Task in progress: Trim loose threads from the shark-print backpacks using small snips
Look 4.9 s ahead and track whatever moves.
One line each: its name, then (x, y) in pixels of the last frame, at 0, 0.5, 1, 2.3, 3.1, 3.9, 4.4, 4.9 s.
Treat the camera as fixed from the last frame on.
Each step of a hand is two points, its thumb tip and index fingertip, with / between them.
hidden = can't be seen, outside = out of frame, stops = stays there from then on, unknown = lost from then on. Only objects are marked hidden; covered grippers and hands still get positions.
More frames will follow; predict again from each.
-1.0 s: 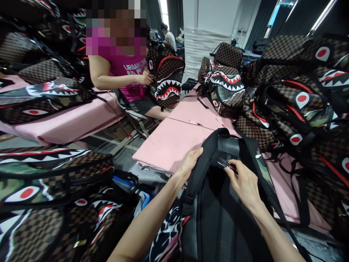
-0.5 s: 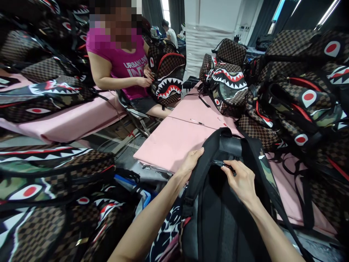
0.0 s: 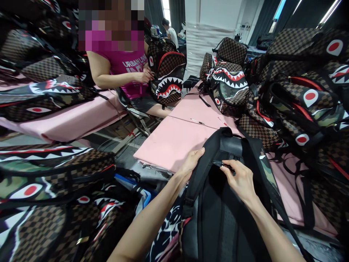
small thread snips: (223, 165) (222, 164) (223, 163) (222, 166) (218, 169) (226, 162) (224, 161) (231, 162)
right hand: (222, 166)/(222, 163) (223, 166)/(222, 164) (224, 165)/(223, 163) (222, 167)/(221, 165) (220, 171)/(219, 168) (223, 165)/(221, 165) (217, 160)/(218, 161) (220, 162)/(217, 166)

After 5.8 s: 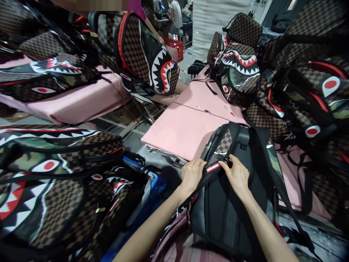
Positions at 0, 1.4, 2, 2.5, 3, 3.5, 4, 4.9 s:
shark-print backpack with black back panel: (233, 189) (233, 189) (237, 192) (238, 192) (238, 192) (238, 192) (239, 195) (240, 197)
small thread snips: (225, 159) (223, 160) (238, 162) (238, 162) (241, 164) (242, 165) (237, 168) (242, 169)
left hand: (205, 163)/(205, 166) (203, 164)/(205, 162) (210, 191)/(216, 172) (205, 195)/(210, 181) (224, 163)/(224, 166) (224, 164)/(226, 168) (231, 174)/(227, 171) (227, 165)/(231, 171)
right hand: (221, 160)/(226, 158) (218, 163)/(223, 166) (228, 164)/(234, 171) (229, 164)/(235, 171) (231, 165)/(235, 172) (233, 166)/(236, 174) (231, 170)/(233, 175) (233, 170)/(236, 176)

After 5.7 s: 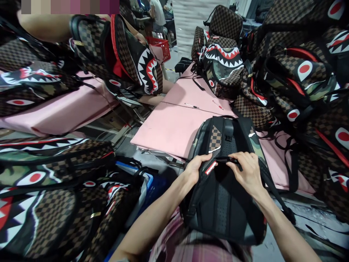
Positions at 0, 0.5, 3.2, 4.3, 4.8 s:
small thread snips: (227, 159) (221, 156) (215, 142) (225, 174) (218, 185)
left hand: (211, 156)/(214, 160) (210, 155)/(214, 158) (206, 153)/(214, 160) (194, 221)/(201, 204) (177, 194)/(181, 196)
right hand: (229, 163)/(230, 160) (224, 155)/(225, 155) (219, 141)/(219, 141) (212, 174)/(215, 181) (205, 189)/(212, 197)

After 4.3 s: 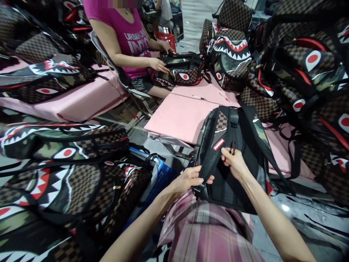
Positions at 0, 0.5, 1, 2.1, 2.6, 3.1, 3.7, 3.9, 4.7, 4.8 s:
small thread snips: (232, 149) (226, 160) (227, 162) (235, 163) (230, 150) (231, 153) (224, 169) (222, 172) stops
left hand: (207, 182)/(211, 174) (191, 165)/(193, 169) (204, 155)/(205, 158) (191, 139)/(191, 141) (210, 159)/(213, 168) (212, 160)/(214, 169) (214, 164)/(211, 167) stops
right hand: (221, 149)/(224, 157) (215, 162)/(220, 170) (218, 163)/(223, 172) (223, 164)/(228, 172) (218, 149)/(221, 157) (220, 151)/(222, 160) (228, 172)/(228, 167) (227, 174)/(226, 170) stops

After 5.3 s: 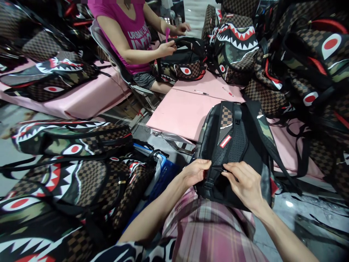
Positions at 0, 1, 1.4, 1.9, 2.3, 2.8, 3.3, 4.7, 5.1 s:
shark-print backpack with black back panel: (236, 154) (238, 156) (237, 156) (237, 157) (237, 156) (238, 159) (236, 155) (235, 141) (236, 138)
small thread snips: (221, 170) (235, 174) (297, 170) (304, 180) (304, 181) (301, 180) (277, 152) (248, 131) (262, 117)
left hand: (215, 164)/(213, 167) (214, 163)/(214, 168) (214, 180)/(217, 171) (214, 179)/(215, 170) (214, 179)/(214, 171) (216, 179)/(216, 171) (210, 129)/(207, 116) (218, 123)/(215, 107) (219, 107)/(215, 96)
right hand: (226, 173)/(223, 169) (223, 171)/(223, 178) (284, 162)/(279, 157) (289, 182)/(281, 179) (289, 182)/(279, 178) (285, 181)/(278, 182) (270, 149)/(269, 146) (250, 131)/(258, 115) (262, 115)/(266, 106)

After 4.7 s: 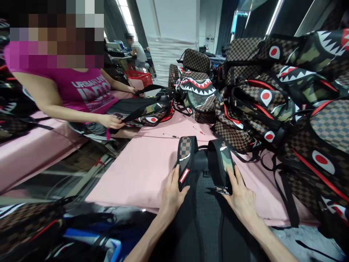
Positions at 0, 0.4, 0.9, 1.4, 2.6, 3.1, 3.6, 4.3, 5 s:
shark-print backpack with black back panel: (208, 215) (209, 209) (211, 202) (212, 203) (213, 224) (216, 239) (218, 246) (212, 248) (210, 249)
small thread snips: (222, 191) (233, 168) (229, 139) (242, 147) (250, 171) (277, 197) (266, 200) (200, 210) (196, 213)
left hand: (186, 184)/(179, 165) (185, 163)/(178, 150) unknown
right hand: (225, 189)/(229, 168) (232, 167)/(234, 154) (226, 141)/(226, 140) (235, 146)/(235, 151) (246, 175)/(250, 180) (267, 195)/(262, 200) (271, 204)/(270, 193) (201, 216)/(201, 209) (199, 219)/(197, 216)

